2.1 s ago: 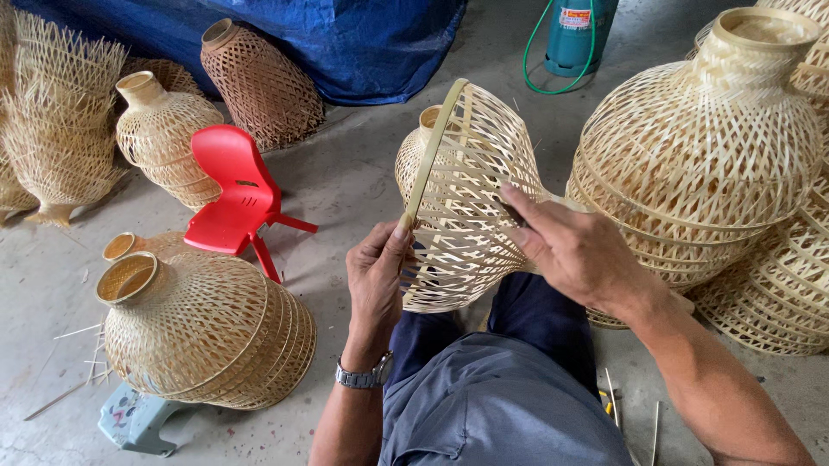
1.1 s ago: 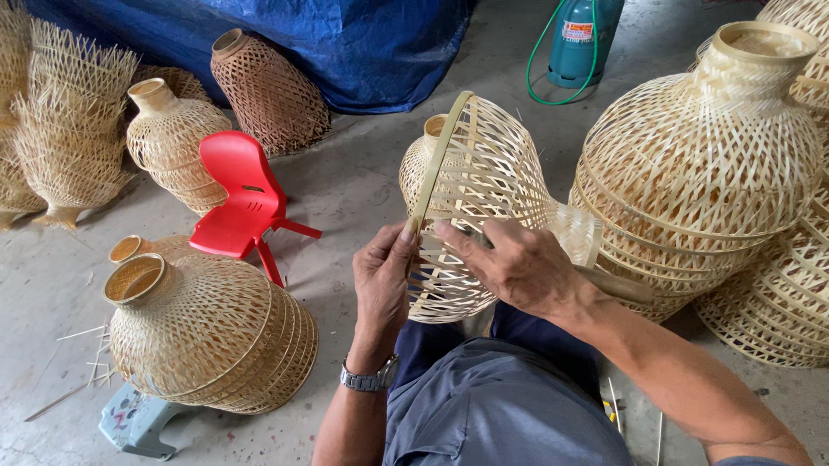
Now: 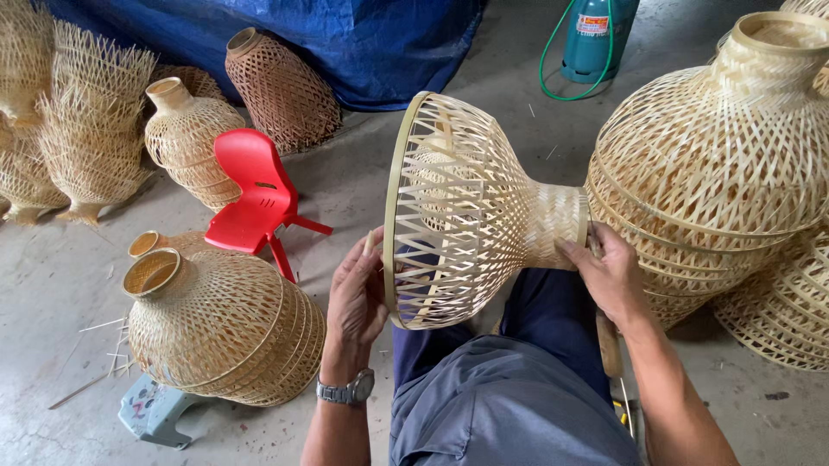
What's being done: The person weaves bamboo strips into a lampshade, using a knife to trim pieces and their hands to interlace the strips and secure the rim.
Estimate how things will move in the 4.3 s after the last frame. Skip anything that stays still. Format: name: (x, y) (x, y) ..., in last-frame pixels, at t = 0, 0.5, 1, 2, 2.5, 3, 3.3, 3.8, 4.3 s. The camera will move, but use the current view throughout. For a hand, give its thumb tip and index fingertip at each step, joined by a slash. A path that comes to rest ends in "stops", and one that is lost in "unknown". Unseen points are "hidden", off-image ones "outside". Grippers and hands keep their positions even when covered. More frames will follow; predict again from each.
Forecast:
left hand: (370, 244)/(388, 226) (400, 214)/(409, 211) (409, 241)/(430, 225) (393, 250)/(415, 227) (406, 229)/(412, 216) (397, 209)/(389, 194) (365, 213)/(360, 213) (371, 226)/(399, 223) (392, 254)/(409, 232)
right hand: (564, 244)/(566, 229) (564, 251)/(567, 237) (567, 254)/(570, 231) (567, 254)/(570, 230) (567, 255)/(570, 237) (565, 258)/(568, 237) (565, 258)/(567, 241) (583, 210)/(588, 210) (593, 196)/(599, 191)

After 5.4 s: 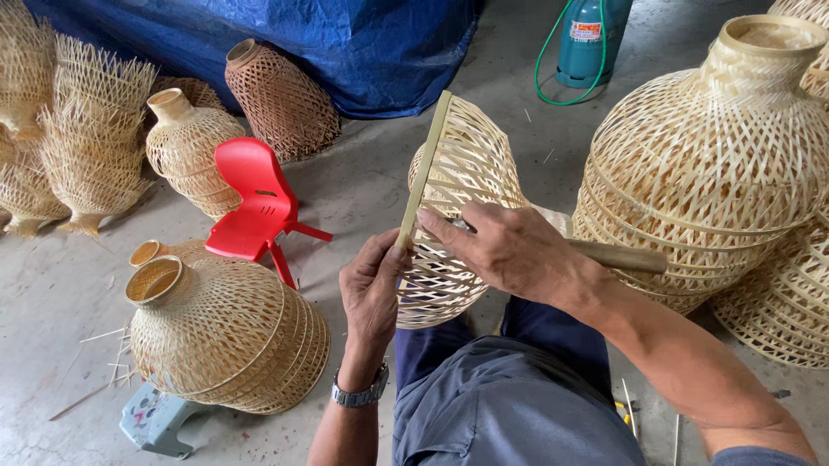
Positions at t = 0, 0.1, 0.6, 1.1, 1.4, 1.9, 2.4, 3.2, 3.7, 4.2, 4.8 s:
left hand: (403, 245)/(410, 230) (404, 246)/(411, 230) (399, 234)/(409, 217) (403, 230)/(413, 213) (400, 228)/(410, 214) (399, 226)/(409, 211) (387, 223)/(403, 209) (407, 235)/(405, 215) (378, 230)/(378, 213) (370, 216)/(370, 209) (378, 234)/(388, 210)
right hand: (456, 244)/(424, 212) (450, 253)/(421, 216) (521, 177)/(520, 129) (455, 256)/(433, 195) (459, 245)/(417, 216) (438, 302)/(407, 259) (480, 254)/(471, 197) (478, 270)/(463, 200) (574, 244)/(571, 239) (565, 230)/(569, 218) (588, 209)/(601, 196)

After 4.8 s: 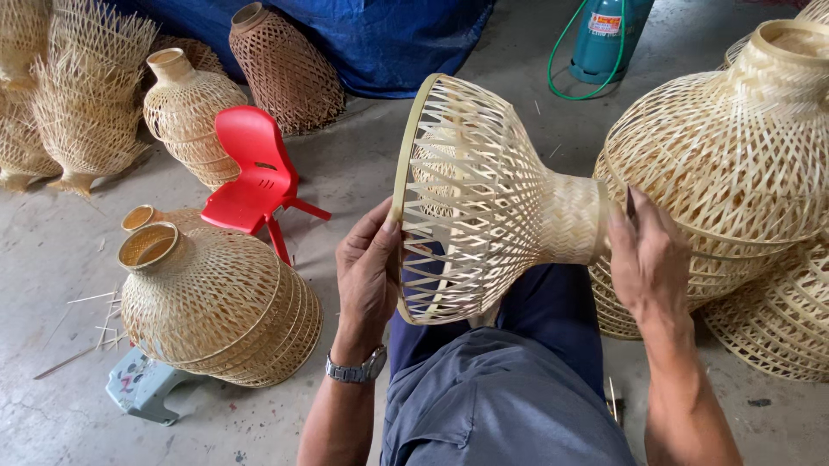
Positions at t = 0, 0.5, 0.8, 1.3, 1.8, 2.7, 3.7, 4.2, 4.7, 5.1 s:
left hand: (391, 222)/(401, 198) (405, 232)/(414, 211) (398, 232)/(412, 211) (391, 230)/(404, 208) (398, 233)/(406, 210) (384, 236)/(395, 218) (405, 235)/(402, 216) (410, 239)/(398, 216) (410, 238)/(401, 220) (414, 244)/(406, 221)
right hand: (606, 210)/(619, 198) (454, 253)/(465, 234) (455, 261)/(451, 232) (465, 267)/(463, 214) (450, 274)/(443, 223) (456, 270)/(451, 243) (449, 255)/(476, 250) (441, 270)/(468, 261) (454, 270)/(458, 237) (454, 257)/(446, 225)

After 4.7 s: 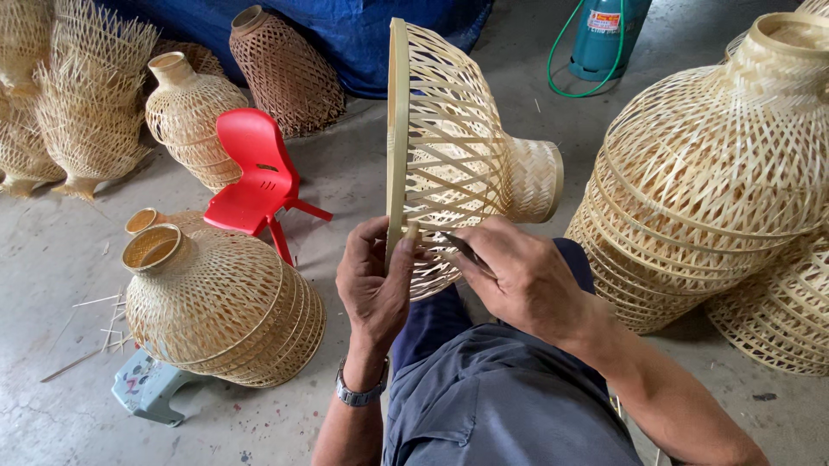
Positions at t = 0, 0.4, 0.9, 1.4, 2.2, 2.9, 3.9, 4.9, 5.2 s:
left hand: (408, 239)/(399, 221) (412, 245)/(404, 222) (419, 260)/(404, 226) (424, 263)/(409, 227) (428, 254)/(408, 223) (415, 252)/(399, 220) (411, 265)/(405, 231) (410, 284)/(399, 246) (409, 284)/(393, 244)
right hand: (452, 271)/(456, 237) (452, 258)/(443, 226) (449, 266)/(448, 235) (444, 278)/(452, 242) (449, 300)/(437, 248) (450, 307)/(439, 245) (442, 294)/(437, 240) (445, 300)/(438, 250) (438, 311)/(439, 243)

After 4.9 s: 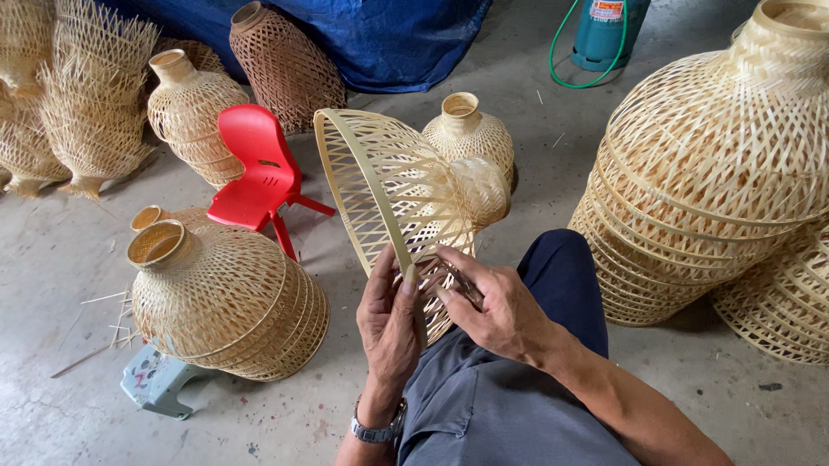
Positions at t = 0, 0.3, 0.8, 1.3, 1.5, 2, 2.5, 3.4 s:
left hand: (408, 280)/(396, 243) (407, 280)/(390, 241) (403, 284)/(390, 246) (407, 289)/(397, 250) (409, 288)/(399, 250) (410, 284)/(404, 251) (408, 287)/(393, 254) (414, 291)/(402, 265)
right hand: (443, 295)/(435, 246) (436, 307)/(436, 239) (443, 276)/(431, 251) (443, 268)/(446, 254) (441, 275)/(445, 252) (438, 272)/(445, 250) (465, 283)/(457, 227) (455, 284)/(467, 267)

